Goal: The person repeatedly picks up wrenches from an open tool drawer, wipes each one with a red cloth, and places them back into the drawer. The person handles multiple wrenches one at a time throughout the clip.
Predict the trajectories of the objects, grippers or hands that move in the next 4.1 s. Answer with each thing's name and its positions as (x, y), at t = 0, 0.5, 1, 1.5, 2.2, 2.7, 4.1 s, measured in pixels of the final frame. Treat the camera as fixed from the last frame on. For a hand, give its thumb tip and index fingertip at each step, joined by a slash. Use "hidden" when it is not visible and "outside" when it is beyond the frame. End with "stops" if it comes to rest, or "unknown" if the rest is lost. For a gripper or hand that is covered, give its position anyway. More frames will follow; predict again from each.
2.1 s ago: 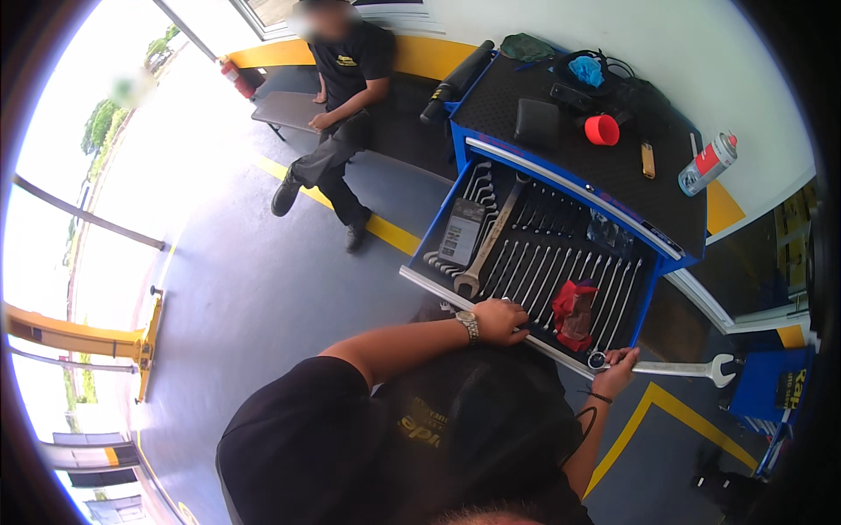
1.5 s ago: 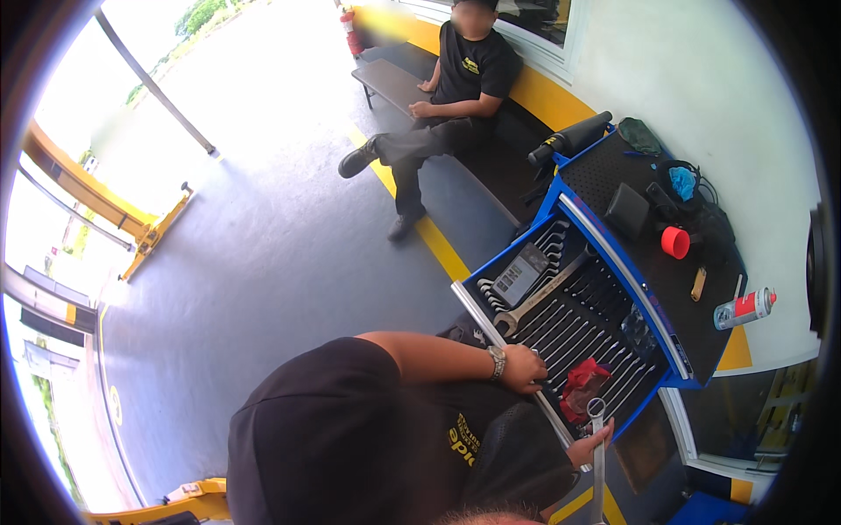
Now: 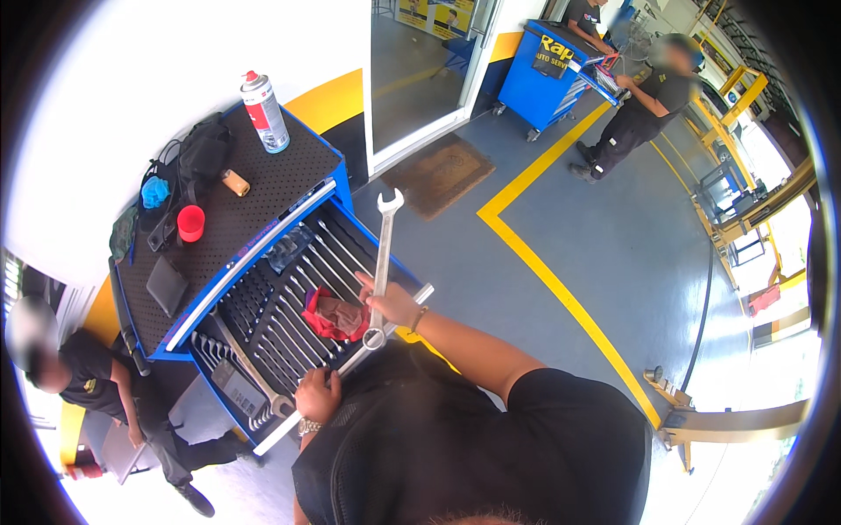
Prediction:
large silver combination wrench: (382, 266) (391, 262) (385, 260) (384, 262) (382, 264) (380, 259) (290, 327)
stained red cloth: (336, 315) (336, 315) (336, 315) (336, 315) (340, 316) (353, 304) (316, 300)
left hand: (334, 374)/(327, 374) (342, 371)/(333, 375) (334, 369)/(330, 366) outside (318, 346)/(306, 334) (338, 334)/(335, 331) (285, 334)/(277, 321)
right hand: (367, 302)/(358, 276) (379, 295)/(365, 270) (379, 294)/(363, 269) (379, 291)/(362, 271) (379, 290)/(362, 272) (377, 293)/(361, 273) (363, 336)/(364, 326)

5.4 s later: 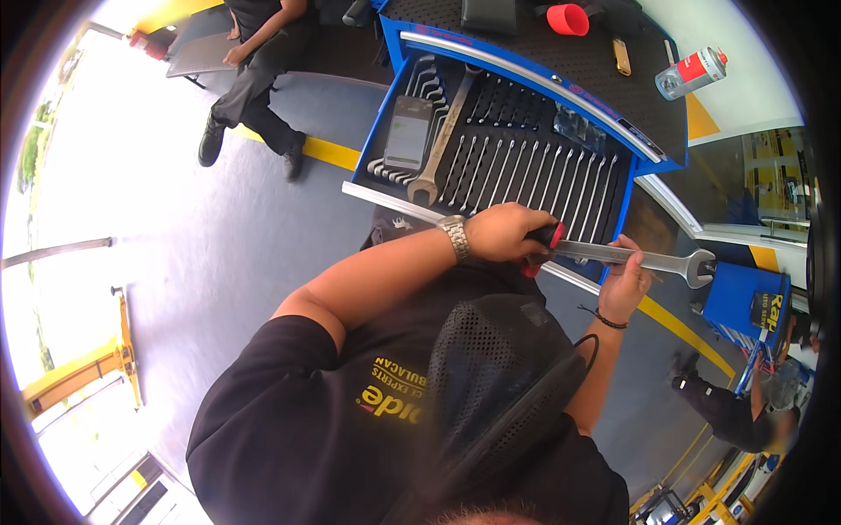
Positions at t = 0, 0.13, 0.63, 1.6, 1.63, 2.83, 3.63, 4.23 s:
large silver combination wrench: (611, 255) (611, 253) (676, 311) (619, 217) (619, 216) (614, 206) stops
stained red cloth: (543, 244) (540, 240) (508, 213) (492, 221) (491, 221) (500, 214) (503, 198) (503, 198)
smartphone: (407, 133) (407, 133) (407, 133) (407, 133) (407, 133) (407, 133) (407, 133) (429, 115)
left hand: (541, 252)/(551, 233) (539, 244)/(547, 225) (495, 207)/(488, 190) (477, 208)/(476, 199) (477, 207)/(476, 199) (483, 204)/(479, 203) (472, 156)/(456, 123) (440, 141)/(417, 83)
right hand: (642, 254)/(621, 237) (642, 257)/(622, 239) (697, 324)/(681, 299) (617, 210)/(626, 191) (617, 209)/(626, 189) (606, 210)/(613, 201) (609, 210)/(603, 214) (620, 212)/(624, 210)

